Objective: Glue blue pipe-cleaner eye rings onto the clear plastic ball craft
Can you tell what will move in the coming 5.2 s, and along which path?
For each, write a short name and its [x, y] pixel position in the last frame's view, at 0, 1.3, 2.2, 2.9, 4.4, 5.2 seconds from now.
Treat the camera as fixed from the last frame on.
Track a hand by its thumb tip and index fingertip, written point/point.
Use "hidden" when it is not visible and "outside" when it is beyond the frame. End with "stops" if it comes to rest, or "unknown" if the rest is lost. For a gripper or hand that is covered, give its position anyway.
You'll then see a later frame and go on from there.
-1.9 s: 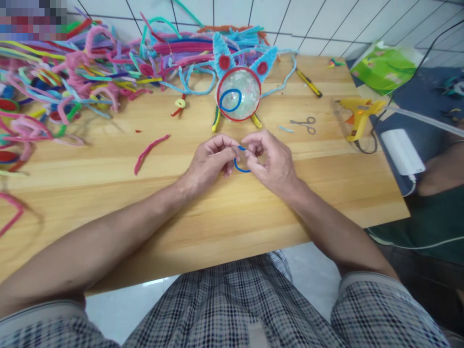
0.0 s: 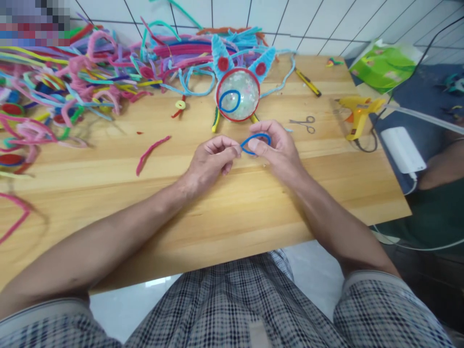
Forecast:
right hand: [240, 145]/[247, 135] [242, 154]/[245, 144] [240, 151]/[247, 141] [236, 151]/[246, 142] [241, 144]/[242, 146] [243, 141]/[246, 150]

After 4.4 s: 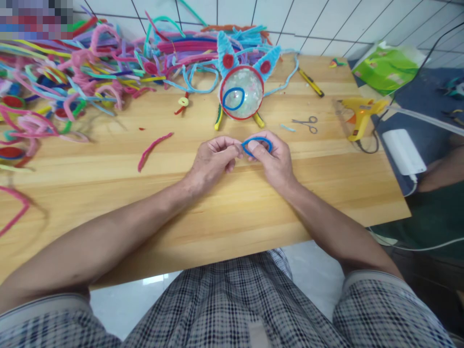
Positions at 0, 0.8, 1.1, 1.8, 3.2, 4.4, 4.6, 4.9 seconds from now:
blue pipe-cleaner ring: [257, 147] [259, 148] [259, 148] [255, 148] [249, 133] [253, 135] stops
left hand: [240, 154]/[239, 154] [241, 157]/[242, 159] [239, 157]/[242, 158] [238, 156]/[240, 157] [235, 138]/[232, 143] [240, 141]/[235, 148] stops
right hand: [245, 142]/[245, 144] [247, 138]/[249, 148] [246, 142]/[248, 148] [256, 133]/[252, 146] [260, 130]/[256, 117] [249, 152]/[250, 120] [247, 156]/[247, 125] [251, 157]/[251, 122]

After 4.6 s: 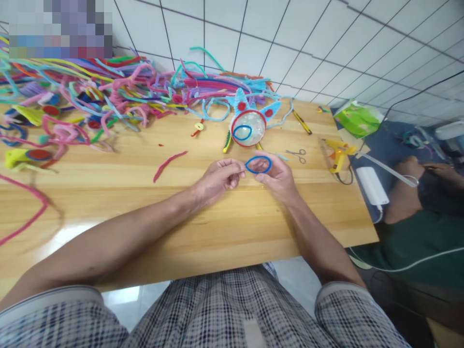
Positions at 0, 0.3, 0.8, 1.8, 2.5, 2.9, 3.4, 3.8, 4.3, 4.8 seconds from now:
blue pipe-cleaner ring: [259, 165] [259, 165] [261, 165] [259, 156] [246, 161] [248, 163] [249, 166] [249, 165] stops
left hand: [247, 168]/[242, 173] [246, 170]/[242, 172] [247, 173]/[243, 175] [256, 174]/[247, 180] [246, 156]/[236, 162] [248, 155]/[239, 162] [252, 158]/[239, 164] [252, 158]/[239, 161] [250, 160]/[246, 152] [246, 159]/[244, 149]
right hand: [251, 179]/[252, 153] [254, 181]/[255, 152] [258, 177]/[256, 155] [256, 161]/[253, 169] [247, 169]/[245, 154] [248, 171]/[242, 154] [250, 173]/[242, 156] [251, 172]/[243, 155] [251, 171]/[242, 153] [255, 167]/[246, 153]

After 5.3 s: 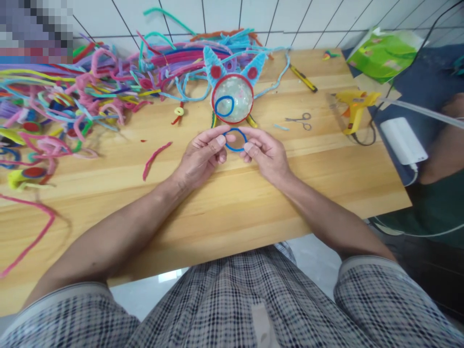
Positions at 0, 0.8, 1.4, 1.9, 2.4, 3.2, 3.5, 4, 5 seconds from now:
blue pipe-cleaner ring: [236, 140] [234, 143] [233, 142] [232, 141] [245, 125] [244, 102] [243, 104] stops
left hand: [229, 138]/[228, 129] [230, 140]/[229, 128] [228, 142]/[229, 131] [226, 141]/[229, 131] [222, 133]/[218, 128] [246, 121]/[204, 75] [245, 121]/[209, 72] [236, 107]/[214, 83] [238, 111]/[216, 79]
right hand: [241, 146]/[232, 131] [241, 145]/[231, 133] [240, 147]/[231, 135] [237, 146]/[236, 139] [248, 127]/[252, 127] [245, 100]/[254, 107] [247, 102]/[253, 108] [243, 101]/[252, 104] [243, 99]/[252, 98]

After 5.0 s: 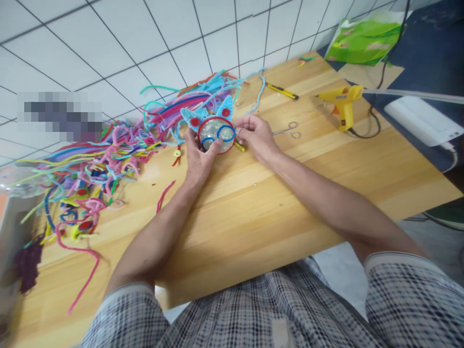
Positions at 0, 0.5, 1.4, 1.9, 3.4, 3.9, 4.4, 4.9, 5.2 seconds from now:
blue pipe-cleaner ring: [225, 133] [226, 133] [228, 134] [226, 135] [217, 126] [225, 131] stops
left hand: [222, 142]/[200, 120] [226, 144]/[199, 120] [225, 142]/[200, 117] [224, 141]/[202, 119] [207, 129]/[202, 120] [218, 136]/[196, 109] [227, 139]/[190, 107] [224, 139]/[193, 109] [220, 139]/[194, 110]

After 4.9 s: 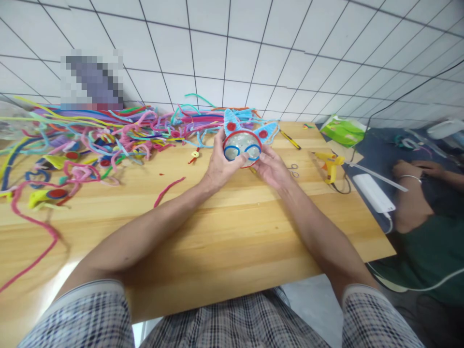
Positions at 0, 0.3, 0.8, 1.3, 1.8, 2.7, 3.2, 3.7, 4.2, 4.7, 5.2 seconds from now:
blue pipe-cleaner ring: [252, 152] [252, 152] [253, 153] [254, 154] [254, 154] [245, 145] [243, 147] [244, 145] [255, 145] [262, 141] [249, 149]
left hand: [252, 157]/[231, 126] [249, 156]/[232, 127] [249, 157]/[232, 128] [250, 160]/[231, 127] [249, 159]/[229, 126] [239, 143]/[236, 133] [237, 144]/[238, 141] [238, 144]/[235, 136] [249, 154]/[225, 124] [254, 166]/[231, 126] [248, 158]/[224, 126]

